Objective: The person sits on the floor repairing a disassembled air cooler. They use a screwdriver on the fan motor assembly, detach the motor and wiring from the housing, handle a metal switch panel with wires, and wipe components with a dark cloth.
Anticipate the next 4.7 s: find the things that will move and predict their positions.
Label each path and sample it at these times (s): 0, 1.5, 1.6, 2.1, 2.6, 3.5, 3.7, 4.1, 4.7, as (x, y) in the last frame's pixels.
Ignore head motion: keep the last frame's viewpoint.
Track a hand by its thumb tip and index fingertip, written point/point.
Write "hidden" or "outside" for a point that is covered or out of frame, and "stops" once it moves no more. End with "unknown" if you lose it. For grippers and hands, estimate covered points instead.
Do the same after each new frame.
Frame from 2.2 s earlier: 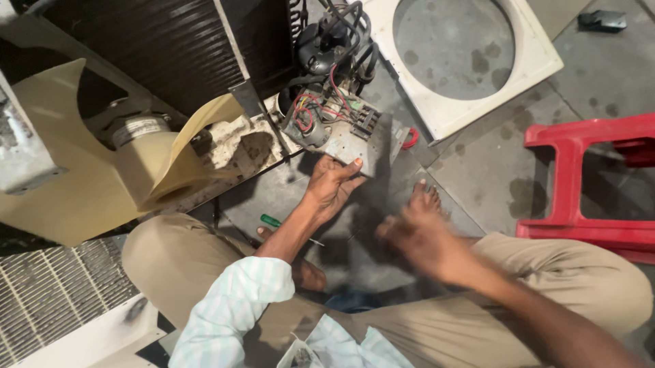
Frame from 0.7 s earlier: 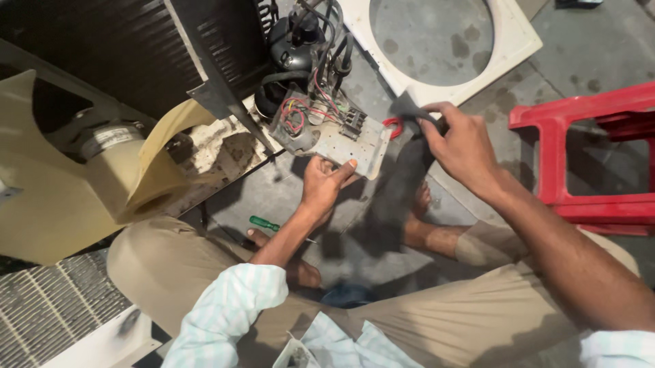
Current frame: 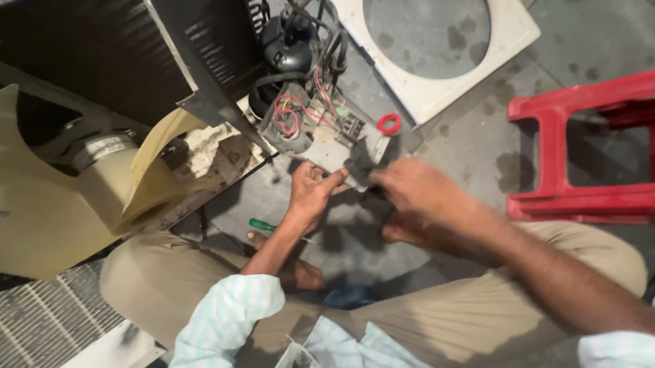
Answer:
dark cloth: (368, 169) (355, 175) (367, 168) (355, 172) (352, 176) (376, 182) (354, 204) (352, 168) (374, 145)
left hand: (344, 172)/(335, 163) (334, 170)/(330, 160) (335, 170)/(332, 159) (337, 171)/(333, 160) (336, 172)/(332, 161) (336, 170)/(330, 158) (337, 171)/(331, 162) (332, 169)/(327, 157) (331, 177)/(330, 160)
right hand: (394, 187)/(381, 168) (382, 181)/(365, 168) (385, 175)/(370, 160) (379, 177)/(363, 165) (371, 191)/(357, 183) (381, 188)/(369, 165) (384, 186)/(367, 168) (377, 187)/(357, 164) (390, 166)/(383, 135)

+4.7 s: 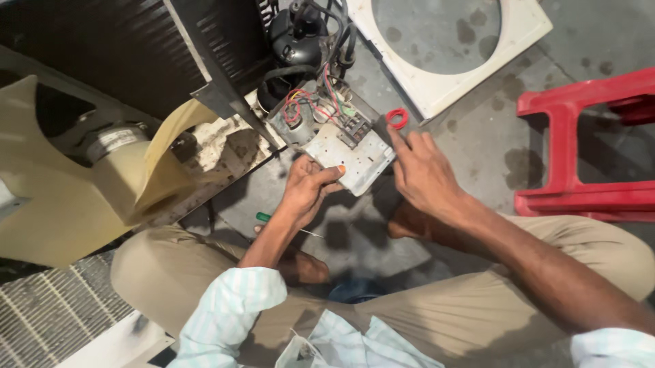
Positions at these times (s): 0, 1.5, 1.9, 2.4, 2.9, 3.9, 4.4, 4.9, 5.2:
dark cloth: (386, 138) (347, 172) (348, 164) (403, 171) (362, 150) (346, 170) (359, 152) (362, 154) (364, 160)
left hand: (342, 170)/(341, 153) (324, 153)/(344, 160) (326, 153)/(351, 154) (350, 168)/(350, 163) (369, 182)/(365, 173) (361, 188)/(355, 173) (362, 185)/(358, 173) (361, 180)/(360, 167) (346, 177)/(349, 165)
right hand: (402, 159)/(395, 128) (370, 183)/(355, 166) (367, 175)/(362, 157) (400, 143)/(403, 122) (368, 166)/(366, 152) (377, 190)/(344, 172) (376, 189)/(351, 154) (379, 177)/(348, 148) (389, 208)/(361, 160)

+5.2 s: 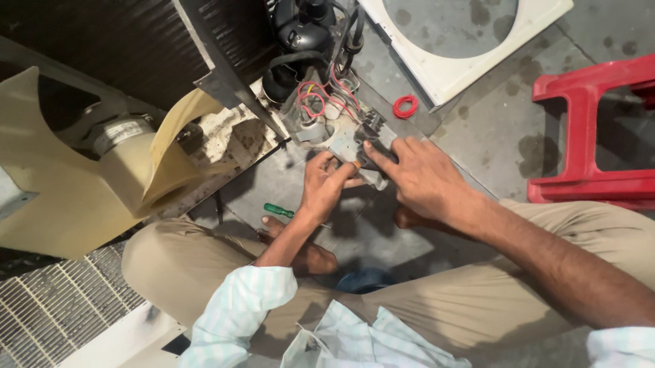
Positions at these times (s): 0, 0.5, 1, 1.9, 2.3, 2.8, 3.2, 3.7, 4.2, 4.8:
metal electrical panel with wires: (340, 130) (350, 127) (346, 135) (376, 142) (380, 141) (389, 148) (377, 139) (363, 131) (360, 135) (363, 129)
dark cloth: (372, 151) (367, 146) (418, 127) (394, 95) (400, 93) (403, 97) (432, 91) (414, 149) (376, 140) (375, 129)
left hand: (354, 168)/(357, 156) (371, 177)/(370, 169) (355, 167)/(355, 157) (339, 149)/(348, 147) (284, 132)/(315, 132) (317, 113)/(336, 111) (310, 115)/(335, 112) (322, 129)/(340, 127) (337, 137)/(343, 128) (352, 143)/(346, 114)
right hand: (399, 201)/(370, 151) (387, 173)/(362, 138) (424, 124)/(418, 99) (391, 110)/(383, 111) (403, 107)/(392, 115) (412, 107)/(405, 121) (443, 78)/(446, 80) (418, 127)/(408, 117) (388, 157)/(381, 132) (387, 163)/(376, 118)

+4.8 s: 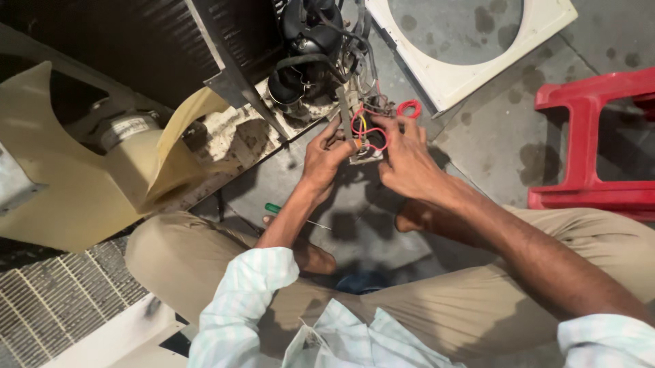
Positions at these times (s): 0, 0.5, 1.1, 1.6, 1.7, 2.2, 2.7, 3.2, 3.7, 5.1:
dark cloth: (377, 131) (383, 130) (376, 137) (371, 129) (369, 130) (433, 104) (382, 124) (374, 119) (372, 124) (484, 144)
left hand: (354, 144)/(348, 115) (354, 146)/(345, 115) (347, 145)/(334, 114) (343, 140)/(351, 121) (333, 138)/(346, 124) (323, 132)/(339, 125) (347, 142)/(358, 129) (350, 142)/(353, 119) (358, 148)/(353, 115) (313, 128)/(327, 114)
right hand: (387, 164)/(378, 120) (391, 169)/(379, 135) (382, 181)/(369, 149) (381, 167)/(373, 135) (381, 168)/(374, 140) (424, 112)/(441, 101) (396, 165)/(381, 124) (385, 155)/(375, 141) (388, 164)/(373, 146) (501, 94)/(476, 94)

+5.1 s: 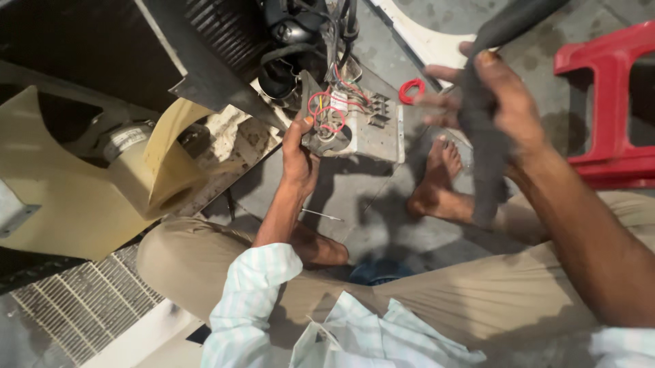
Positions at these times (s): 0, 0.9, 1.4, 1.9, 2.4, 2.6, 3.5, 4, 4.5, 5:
metal electrical panel with wires: (353, 123) (344, 117) (347, 118) (340, 119) (349, 121) (339, 121) (345, 119) (352, 117) (337, 114) (345, 116)
dark cloth: (486, 123) (481, 144) (445, 119) (417, 118) (468, 98) (384, 129) (375, 142) (383, 128) (373, 119) (378, 127)
left hand: (305, 121)/(319, 105) (297, 116)/(313, 112) (298, 116)/(314, 111) (304, 117)/(320, 110) (307, 119)/(321, 106) (314, 121)/(325, 106) (328, 122)/(330, 98) (339, 128)/(337, 100) (319, 124)/(326, 96) (330, 129)/(332, 100)
right hand: (501, 65)/(473, 67) (478, 111)/(479, 109) (474, 99)/(475, 84) (440, 110)/(428, 92) (447, 111)/(433, 84) (399, 145)/(392, 114) (361, 169)/(369, 112) (377, 168)/(379, 95) (382, 163)/(361, 119) (385, 166)/(364, 130)

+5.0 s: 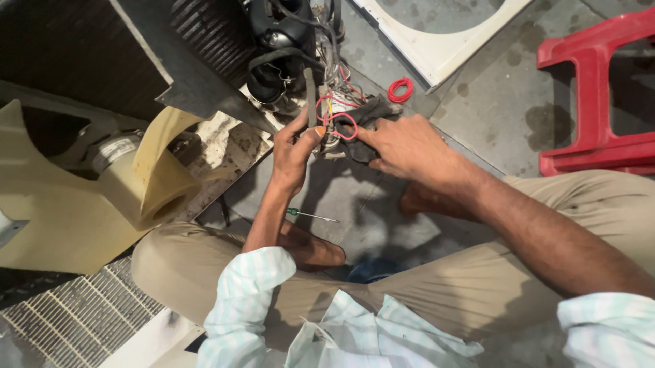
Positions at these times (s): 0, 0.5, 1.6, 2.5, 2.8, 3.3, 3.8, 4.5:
metal electrical panel with wires: (333, 119) (333, 123) (338, 120) (330, 122) (335, 122) (345, 125) (342, 118) (368, 121)
dark cloth: (365, 128) (366, 136) (364, 142) (365, 124) (415, 96) (409, 146) (449, 125) (362, 163)
left hand: (318, 131)/(318, 104) (317, 129)/(321, 104) (323, 133)/(318, 104) (295, 119)/(311, 111) (284, 118)/(307, 108) (277, 118)/(307, 105) (273, 118)/(301, 104) (295, 122)/(325, 112)
right hand: (374, 166)/(352, 131) (370, 173)/(361, 128) (370, 170)/(349, 129) (379, 162)/(369, 137) (435, 85)/(433, 80) (407, 152)/(419, 159) (444, 120)/(433, 130) (368, 180)/(364, 169)

